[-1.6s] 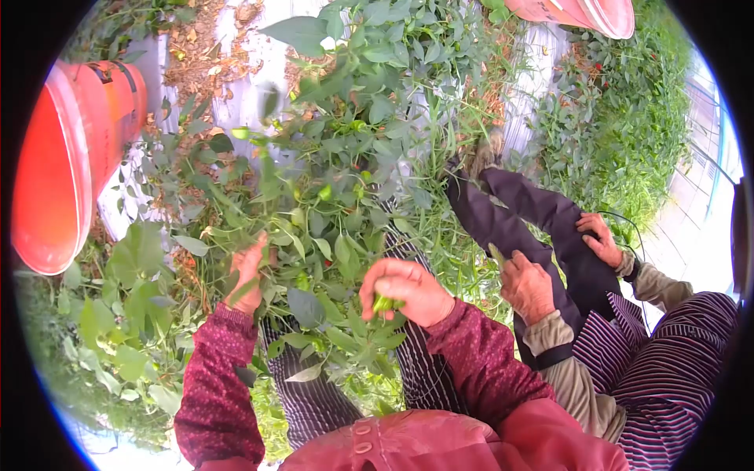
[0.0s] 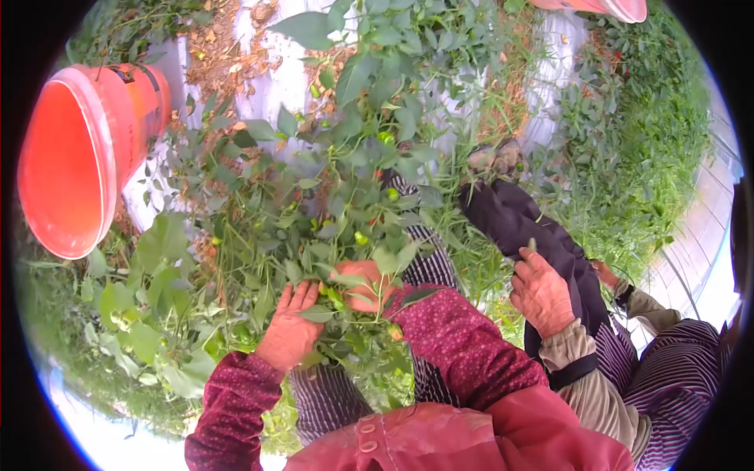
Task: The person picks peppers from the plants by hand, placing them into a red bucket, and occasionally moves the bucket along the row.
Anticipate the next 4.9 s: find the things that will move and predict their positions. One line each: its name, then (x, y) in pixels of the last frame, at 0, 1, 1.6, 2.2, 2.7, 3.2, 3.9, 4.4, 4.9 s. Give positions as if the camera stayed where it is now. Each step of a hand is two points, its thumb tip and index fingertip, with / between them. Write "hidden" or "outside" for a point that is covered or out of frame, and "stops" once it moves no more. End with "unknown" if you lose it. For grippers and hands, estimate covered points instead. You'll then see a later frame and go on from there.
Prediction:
leafy pepper plant: (336, 259) (347, 266) (342, 264) (344, 264) (352, 250) (336, 255) (331, 242) (349, 249) (351, 262)
left hand: (318, 326)/(320, 317) (340, 221)/(348, 210) (316, 211)/(319, 201) (333, 247)/(330, 237) (354, 266)/(359, 267) (370, 215)/(369, 210) (377, 255)/(387, 252) (329, 192)/(327, 183) (316, 244)/(311, 237)
right hand: (339, 292)/(334, 287) (342, 317)/(330, 297) (333, 312)/(324, 296) (333, 311)/(324, 294) (335, 314)/(336, 308) (327, 315)/(332, 305) (326, 310)/(324, 303) (321, 310)/(315, 292) (377, 270)/(367, 244)

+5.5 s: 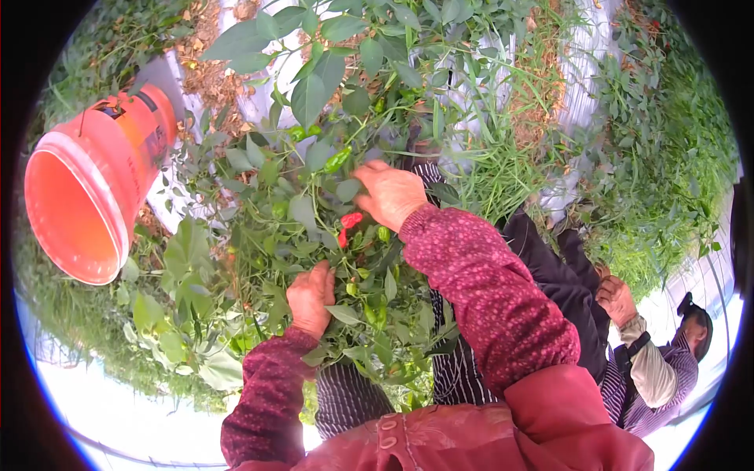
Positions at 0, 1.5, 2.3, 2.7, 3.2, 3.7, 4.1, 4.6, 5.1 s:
leafy pepper plant: (359, 271) (321, 286) (333, 277) (335, 255) (349, 246) (332, 250) (323, 248) (331, 242) (329, 245)
handful of green peppers: hidden hidden (355, 218) (378, 194) (404, 167) (389, 176) (378, 181) (360, 190) (353, 212)
left hand: (330, 273)/(325, 263) (296, 283)/(297, 260) (302, 283)/(292, 257) (345, 299)/(346, 261) (356, 284)/(354, 246) (284, 213)/(281, 207) (267, 213)/(273, 204) (307, 240)/(305, 223) (282, 206)/(279, 193)
right hand: (363, 197)/(364, 175) (296, 293)/(284, 266) (326, 198)/(329, 175) (361, 157)/(361, 150) (387, 134)/(387, 121) (372, 139)/(371, 127) (358, 144)/(355, 131) (345, 150)/(349, 144) (330, 187)/(334, 175)

